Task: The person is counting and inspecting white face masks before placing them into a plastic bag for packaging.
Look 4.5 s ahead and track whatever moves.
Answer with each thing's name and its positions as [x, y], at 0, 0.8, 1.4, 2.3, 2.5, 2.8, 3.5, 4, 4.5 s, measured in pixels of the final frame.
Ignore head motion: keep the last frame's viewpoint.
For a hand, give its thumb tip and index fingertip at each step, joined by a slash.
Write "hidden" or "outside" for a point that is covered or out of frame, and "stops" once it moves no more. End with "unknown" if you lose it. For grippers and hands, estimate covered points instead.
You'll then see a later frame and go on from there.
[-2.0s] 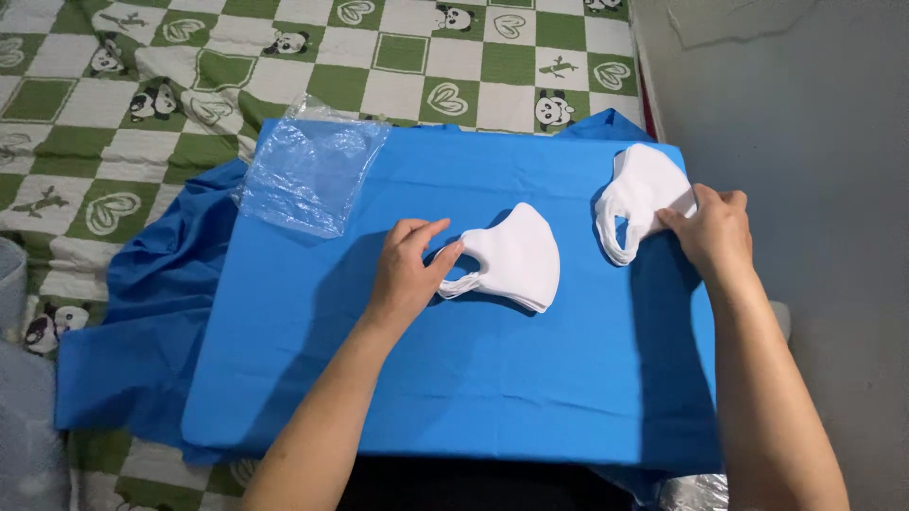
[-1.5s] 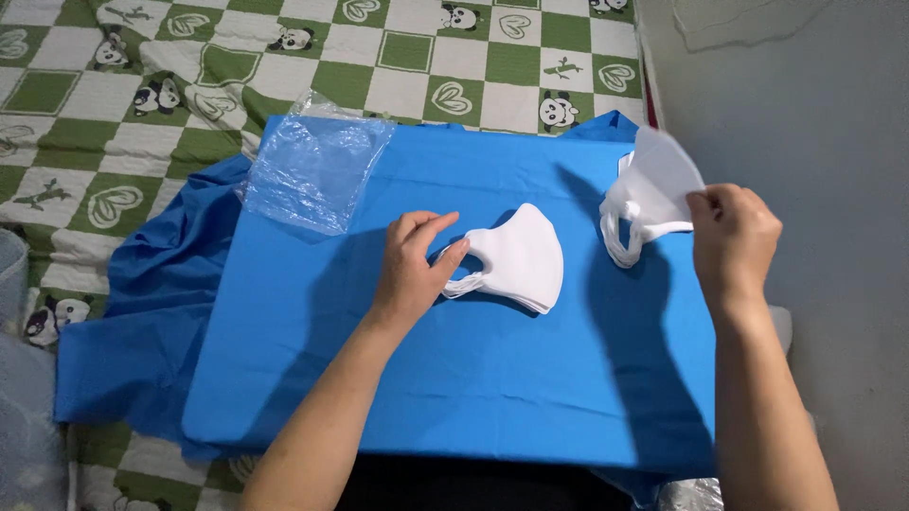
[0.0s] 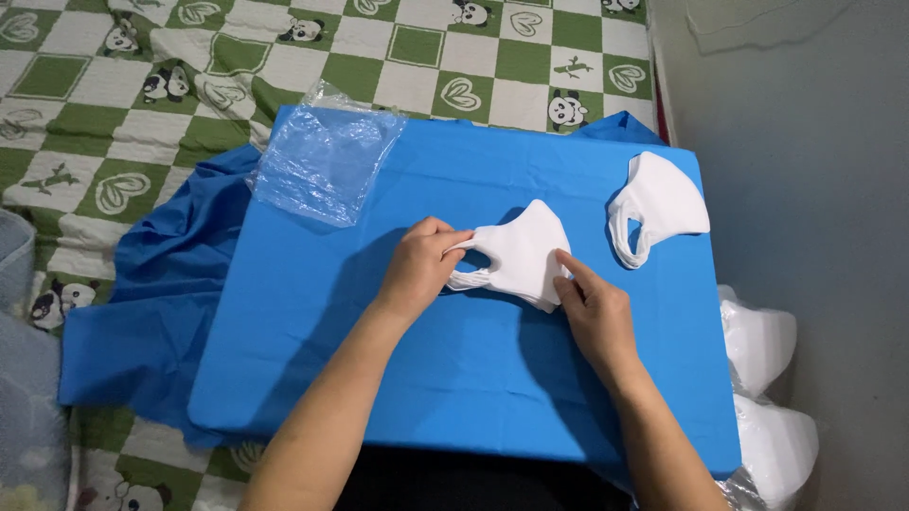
white face mask: [665, 197] [665, 197] [665, 197] [657, 166] [577, 212] [537, 242] [524, 251] stops
left hand: [462, 254]/[472, 233] [453, 254]/[478, 225] [474, 257]/[465, 215] [476, 240]/[472, 208] [492, 265]/[474, 194] [468, 242]/[472, 214] [458, 254]/[468, 231] [472, 249]/[461, 222] [469, 247]/[459, 218]
right hand: [563, 282]/[564, 254] [539, 305]/[548, 261] [601, 263]/[626, 223] [698, 191]/[696, 192] [628, 238]/[636, 223] [581, 261]/[593, 223] [559, 269]/[552, 245] [674, 218]/[709, 183] [656, 221]/[702, 186]

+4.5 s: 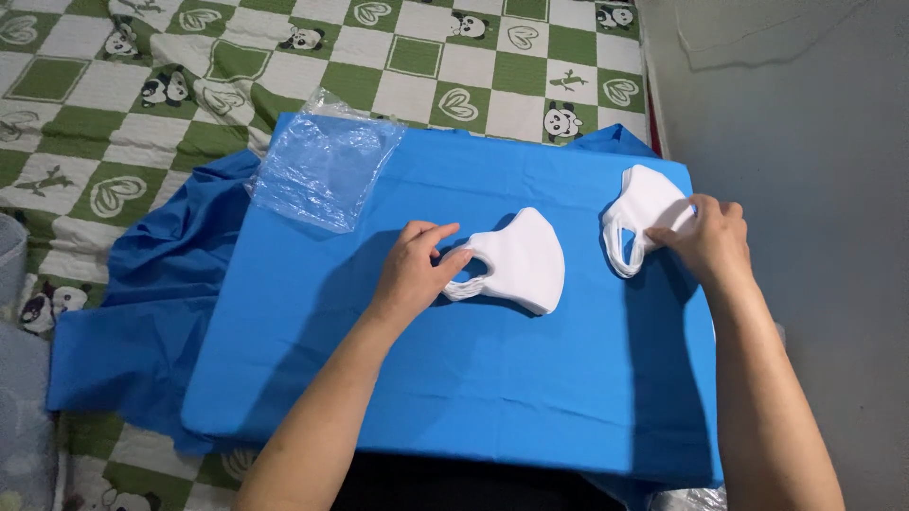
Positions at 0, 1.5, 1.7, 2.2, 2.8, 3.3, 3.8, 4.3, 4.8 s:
white face mask: [652, 206] [536, 250] [526, 252] [540, 247] [519, 258] stops
left hand: [466, 254]/[456, 226] [466, 247]/[470, 217] [469, 248]/[469, 215] [465, 249]/[464, 239] stops
right hand: [649, 231]/[693, 198] [578, 276]/[591, 233] [569, 278]/[583, 235] [585, 277]/[602, 227] [557, 280]/[550, 253] [566, 410]/[564, 381] unknown

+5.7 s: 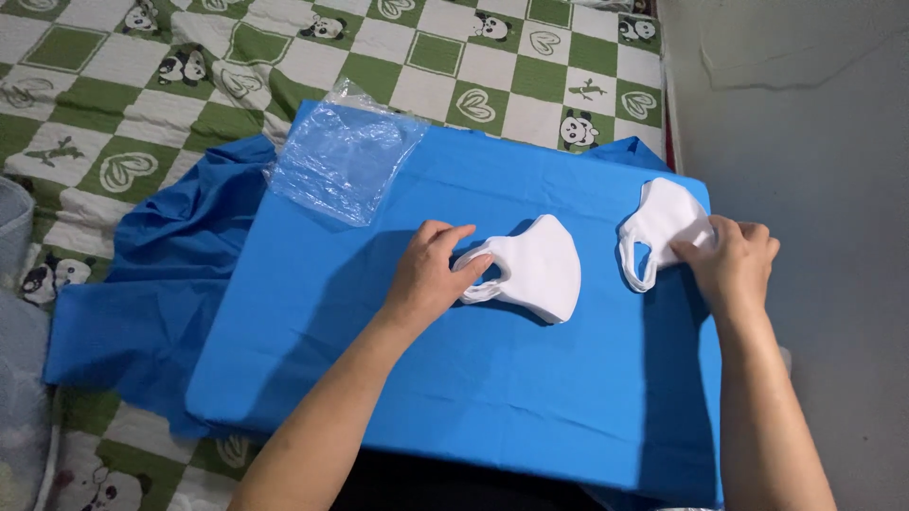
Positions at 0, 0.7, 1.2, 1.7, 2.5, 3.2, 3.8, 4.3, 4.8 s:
white face mask: [668, 219] [572, 245] [540, 266] [537, 266] [538, 267] [538, 267] hidden hidden hidden
white face mask: hidden [672, 226] [672, 226] [672, 226] [665, 221] [670, 206] [558, 258] [540, 265] [541, 267]
left hand: [486, 260]/[472, 227] [504, 272]/[488, 201] [483, 262]/[490, 236] [470, 261]/[485, 241] [484, 259]/[474, 225] [486, 244]/[485, 226] [482, 252]/[490, 226] [474, 266]/[484, 243] [491, 262]/[477, 233]
right hand: [680, 245]/[711, 219] [624, 274]/[632, 253] [579, 284]/[581, 255] [571, 289]/[560, 267] [665, 242]/[706, 220] [719, 224]/[720, 221] [603, 279]/[616, 240] [576, 286]/[566, 264] [643, 259]/[652, 234]

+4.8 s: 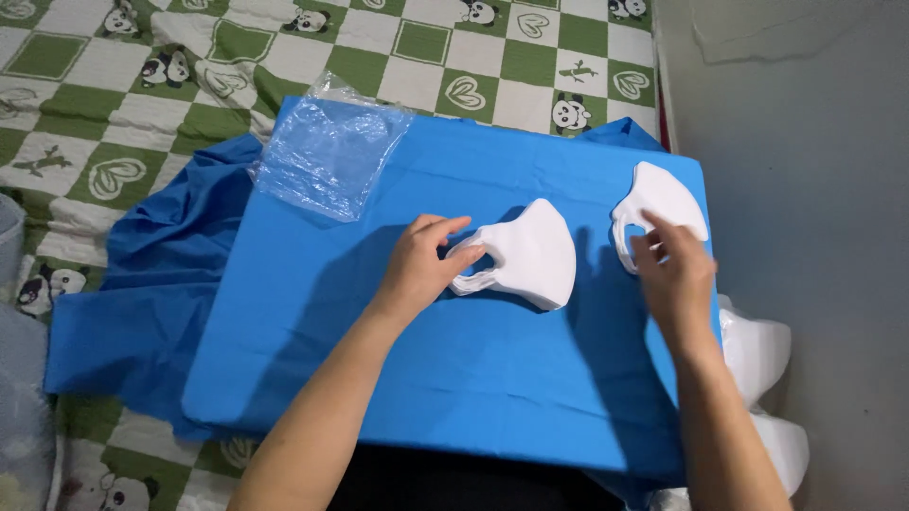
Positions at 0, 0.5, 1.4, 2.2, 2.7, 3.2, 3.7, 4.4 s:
white face mask: [665, 202] [661, 202] [669, 205] [551, 242] [538, 245] [533, 249] stops
left hand: [481, 251]/[466, 222] [474, 241]/[465, 216] [476, 243]/[466, 217] [494, 265]/[500, 216] [464, 246]/[475, 212] [480, 264]/[480, 224] [462, 252]/[476, 230] [474, 251]/[469, 216]
right hand: [636, 240]/[644, 215] [653, 227]/[699, 199] [706, 221]/[714, 202] [598, 259]/[618, 235] [581, 264]/[582, 239] [568, 269]/[567, 239] [578, 271]/[575, 244] [674, 225]/[707, 178]

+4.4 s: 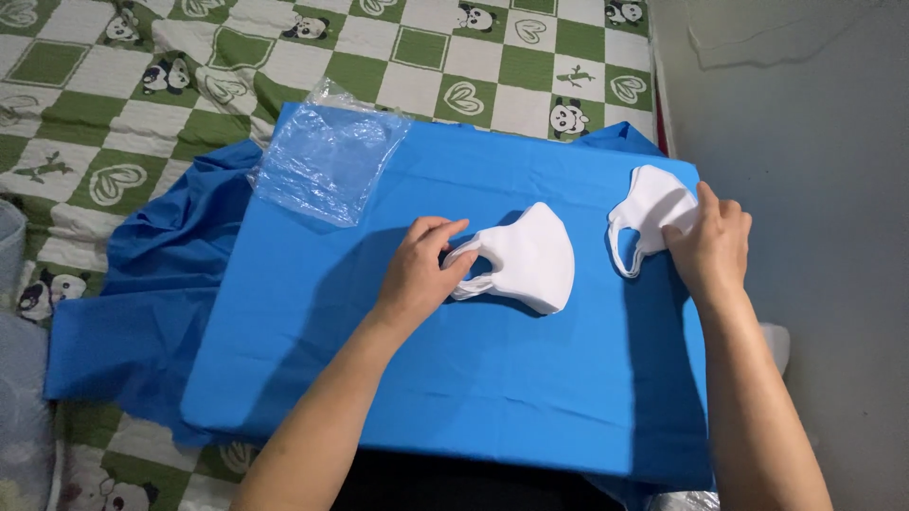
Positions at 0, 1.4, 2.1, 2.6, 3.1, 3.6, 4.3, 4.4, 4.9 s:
white face mask: [658, 206] [535, 255] [528, 257] [532, 259] [532, 259] hidden hidden hidden hidden
white face mask: hidden [660, 215] [660, 215] [656, 210] [660, 188] [549, 243] [530, 256] [530, 255] hidden
left hand: [471, 256]/[466, 221] [468, 246]/[477, 222] [462, 258]/[472, 235] [475, 249]/[463, 219] [482, 253]/[476, 220] [484, 260]/[478, 206] [470, 261]/[477, 232] [471, 261]/[474, 231] [531, 253]/[490, 221]
right hand: [670, 229]/[703, 183] [581, 271]/[583, 234] [572, 271]/[561, 252] [676, 224]/[705, 193] [694, 202]/[693, 208] [589, 268]/[595, 235] [566, 276]/[566, 250] [566, 275]/[565, 252] [555, 273]/[585, 241]

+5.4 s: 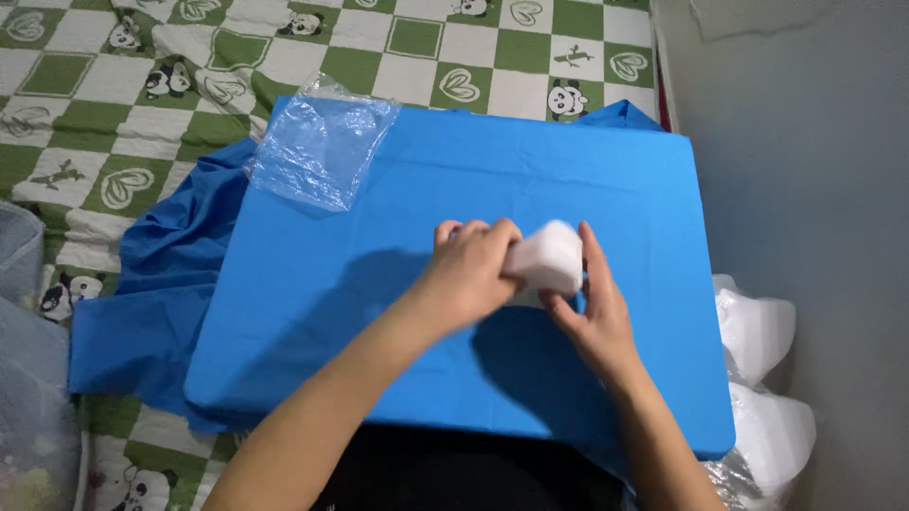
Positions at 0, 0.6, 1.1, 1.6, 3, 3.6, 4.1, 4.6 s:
stack of white face masks: [537, 263] [535, 297] [517, 300] [503, 314] [459, 312] [449, 303] [451, 297] [438, 288]
clear plastic bag: [322, 145] [322, 145] [322, 145] [322, 145] [477, 215] [487, 225] [490, 222] [480, 219]
left hand: [517, 281]/[514, 245] [527, 328]/[523, 260] [514, 326]/[522, 268] [448, 294]/[444, 250] [476, 251]/[484, 241] [492, 271]/[478, 234] [484, 280]/[444, 225] [471, 269]/[426, 217]
right hand: [545, 293]/[586, 226] [540, 331]/[581, 256] [547, 324]/[578, 258] [565, 315]/[595, 253] [525, 311]/[528, 254] [524, 299]/[519, 272] [522, 292]/[525, 267] [514, 341]/[504, 267]

